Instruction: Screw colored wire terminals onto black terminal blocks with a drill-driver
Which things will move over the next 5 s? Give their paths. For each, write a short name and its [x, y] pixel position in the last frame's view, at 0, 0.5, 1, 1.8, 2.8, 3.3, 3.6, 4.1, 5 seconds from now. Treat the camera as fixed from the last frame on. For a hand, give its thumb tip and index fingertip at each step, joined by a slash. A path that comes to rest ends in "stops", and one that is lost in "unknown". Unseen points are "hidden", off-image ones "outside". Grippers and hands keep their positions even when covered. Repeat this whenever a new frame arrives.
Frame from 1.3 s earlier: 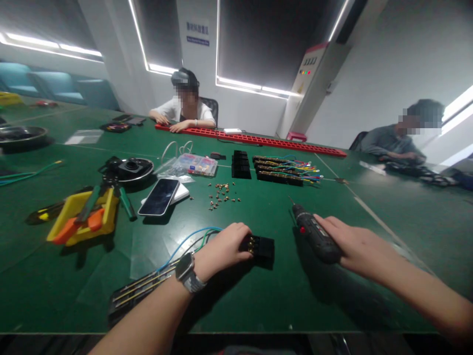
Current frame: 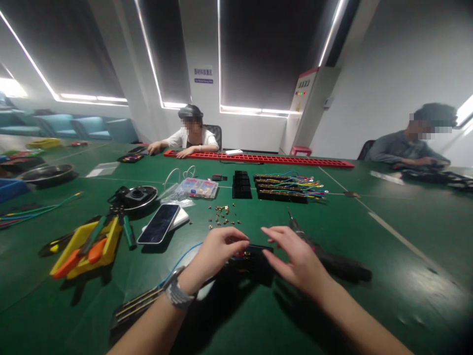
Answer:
long black socket strip with colored wires: [170, 291] [170, 291] [182, 289] [185, 281] [182, 271] [181, 272] [179, 273] [178, 272] [181, 277]
left hand: [246, 242]/[246, 242] [258, 256]/[254, 260] [237, 263]/[243, 259] [242, 261]/[246, 258] [241, 246]/[247, 239] [242, 254]/[245, 257] [241, 255]/[246, 256] [239, 257]/[246, 257] [220, 262]/[223, 247]
right hand: [271, 250]/[264, 230] [257, 261]/[251, 255] [260, 246]/[254, 241] [260, 244]/[255, 241] [258, 244]/[253, 240] [257, 248]/[250, 241] [254, 251]/[248, 245] [254, 253]/[245, 246] [253, 257]/[246, 250]

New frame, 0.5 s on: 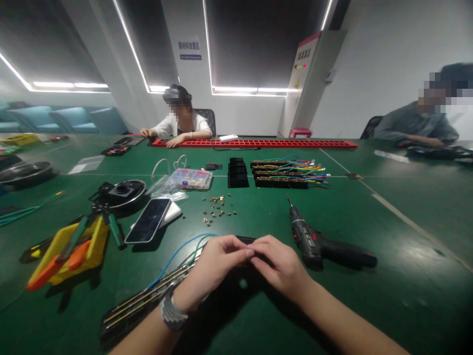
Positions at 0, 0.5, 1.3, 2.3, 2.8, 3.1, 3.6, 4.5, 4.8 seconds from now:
long black socket strip with colored wires: [163, 294] [173, 292] [176, 283] [173, 271] [174, 271] [172, 272] [171, 271] [174, 275] [174, 275]
small black terminal block: [249, 248] [252, 248] [255, 251] [253, 248] [254, 254] [254, 254] [252, 254] [251, 256] [250, 259]
left hand: [255, 252]/[251, 255] [233, 257]/[241, 252] [239, 256]/[243, 252] [237, 240]/[244, 232] [239, 248]/[242, 250] [238, 250]/[243, 249] [235, 251]/[243, 250] [212, 261]/[216, 244] [128, 313]/[101, 309]
right hand: [254, 257]/[247, 251] [257, 240]/[251, 235] [258, 237]/[252, 234] [256, 237]/[250, 232] [254, 242]/[246, 235] [251, 245]/[244, 239] [251, 248]/[241, 241] [250, 251]/[243, 244] [249, 251]/[243, 247]

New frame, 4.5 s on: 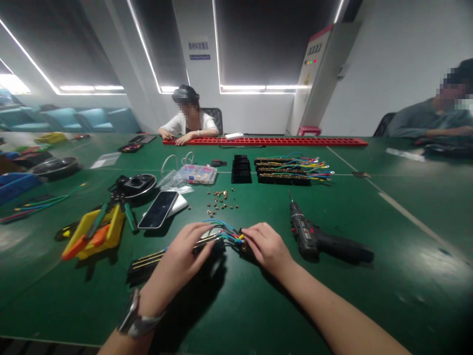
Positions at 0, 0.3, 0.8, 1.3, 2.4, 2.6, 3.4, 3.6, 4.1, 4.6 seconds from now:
long black socket strip with colored wires: [179, 256] [179, 256] [183, 251] [185, 220] [213, 190] [209, 192] [222, 190] [218, 185] [181, 207] [196, 193]
left hand: [212, 244]/[216, 230] [140, 285]/[118, 281] [156, 269]/[141, 257] [153, 217]/[139, 200] [206, 161]/[197, 145] [197, 164]/[195, 158] [233, 233]/[222, 197] [227, 236]/[238, 230] [235, 261]/[246, 252] [234, 255]/[243, 251]
right hand: [247, 239]/[241, 233] [246, 239]/[241, 235] [249, 233]/[246, 231] [252, 229]/[249, 227] [245, 242]/[241, 236] [244, 243]/[240, 239] [246, 248]/[240, 241] [249, 250]/[241, 242] [260, 260]/[249, 248] [258, 261]/[249, 249]

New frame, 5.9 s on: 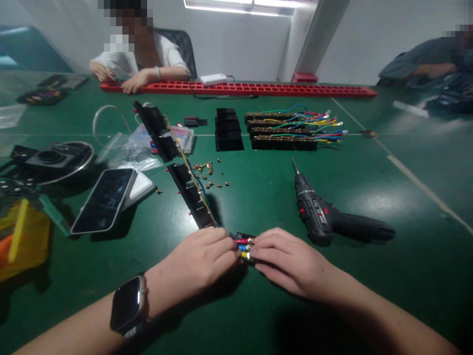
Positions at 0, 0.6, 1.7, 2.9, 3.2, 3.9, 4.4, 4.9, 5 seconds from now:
black cordless drill-driver: [330, 219] [330, 219] [326, 219] hidden [466, 343] [440, 332] [455, 343] hidden hidden
long black socket strip with colored wires: [179, 170] [182, 167] [190, 176] [199, 177] [199, 178] [200, 175] [199, 175] stops
small black terminal block: [250, 248] [249, 247] [262, 251] [264, 254] [264, 254] [265, 251] [263, 253] [263, 254] [264, 250]
left hand: [236, 258]/[238, 258] [238, 259]/[239, 257] [247, 255]/[241, 259] [249, 250]/[244, 248] stops
right hand: [262, 268]/[248, 259] [259, 268]/[246, 260] [332, 231]/[320, 203] unknown

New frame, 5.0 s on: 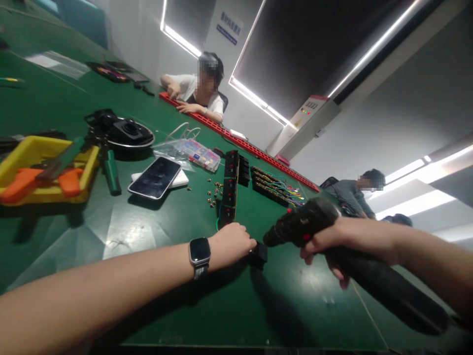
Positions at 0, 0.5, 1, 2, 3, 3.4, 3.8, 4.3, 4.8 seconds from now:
right hand: [307, 250]/[308, 256] [306, 245]/[310, 252] [313, 253]/[319, 262] [311, 255]/[316, 263] [309, 258]/[318, 266] stops

